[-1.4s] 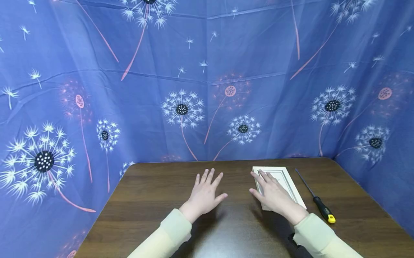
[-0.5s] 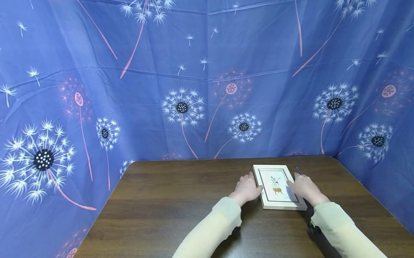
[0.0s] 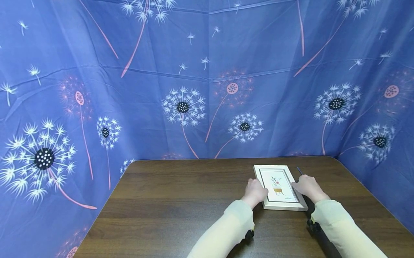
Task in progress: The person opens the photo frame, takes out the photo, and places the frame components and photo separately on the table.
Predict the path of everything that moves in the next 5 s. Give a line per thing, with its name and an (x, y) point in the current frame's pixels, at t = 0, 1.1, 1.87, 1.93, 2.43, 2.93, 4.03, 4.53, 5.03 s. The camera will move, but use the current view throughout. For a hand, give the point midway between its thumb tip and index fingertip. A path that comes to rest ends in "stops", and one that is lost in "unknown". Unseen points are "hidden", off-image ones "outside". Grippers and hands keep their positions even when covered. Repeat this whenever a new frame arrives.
white photo frame: (279, 187) (279, 187) (278, 187) (277, 187) (275, 189) (272, 191) (265, 196) (261, 198) (256, 200)
left hand: (268, 190) (266, 192) (262, 192) (262, 192) (260, 193) (257, 195) (249, 201) (246, 202) (242, 207)

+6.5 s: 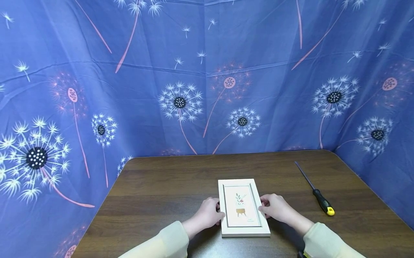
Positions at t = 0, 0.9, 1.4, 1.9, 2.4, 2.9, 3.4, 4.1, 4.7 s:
white photo frame: (242, 207) (233, 208) (229, 209) (231, 213) (232, 211) (232, 208) (230, 205) (228, 204) (224, 204)
left hand: (226, 211) (217, 212) (213, 213) (214, 216) (215, 214) (216, 213) (216, 213) (231, 187) (235, 180)
right hand: (263, 208) (254, 211) (251, 213) (252, 216) (253, 212) (253, 208) (251, 203) (246, 194) (240, 191)

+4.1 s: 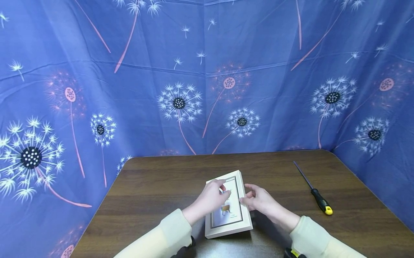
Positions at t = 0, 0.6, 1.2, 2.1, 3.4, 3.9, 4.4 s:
white photo frame: (229, 205) (225, 205) (221, 204) (219, 204) (220, 202) (224, 198) (225, 197)
left hand: (232, 188) (235, 181) (234, 186) (233, 185) (232, 182) (233, 179) (233, 176)
right hand: (247, 195) (241, 192) (234, 189) (234, 186) (227, 196) unknown

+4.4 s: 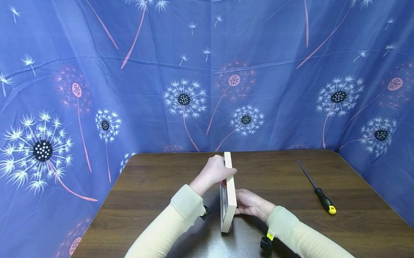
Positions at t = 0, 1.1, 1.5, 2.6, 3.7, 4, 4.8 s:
left hand: (237, 173) (236, 173) (234, 174) (226, 180) (223, 185) (222, 185) (220, 188)

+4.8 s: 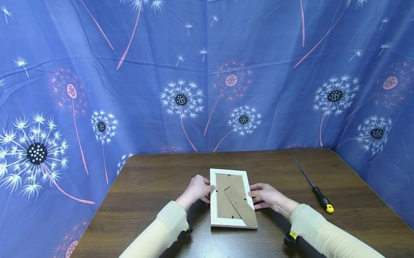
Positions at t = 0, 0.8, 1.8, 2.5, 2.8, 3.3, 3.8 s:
left hand: (218, 188) (217, 195) (220, 197) (220, 197) (219, 197) (219, 197) (218, 192)
right hand: (252, 194) (252, 195) (255, 197) (255, 197) (255, 198) (256, 198) (265, 194)

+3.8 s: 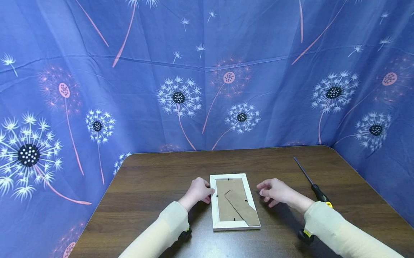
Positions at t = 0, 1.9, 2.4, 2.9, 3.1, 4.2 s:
black and yellow screwdriver: (312, 185) hidden (314, 185) (313, 184) (313, 184) (305, 179)

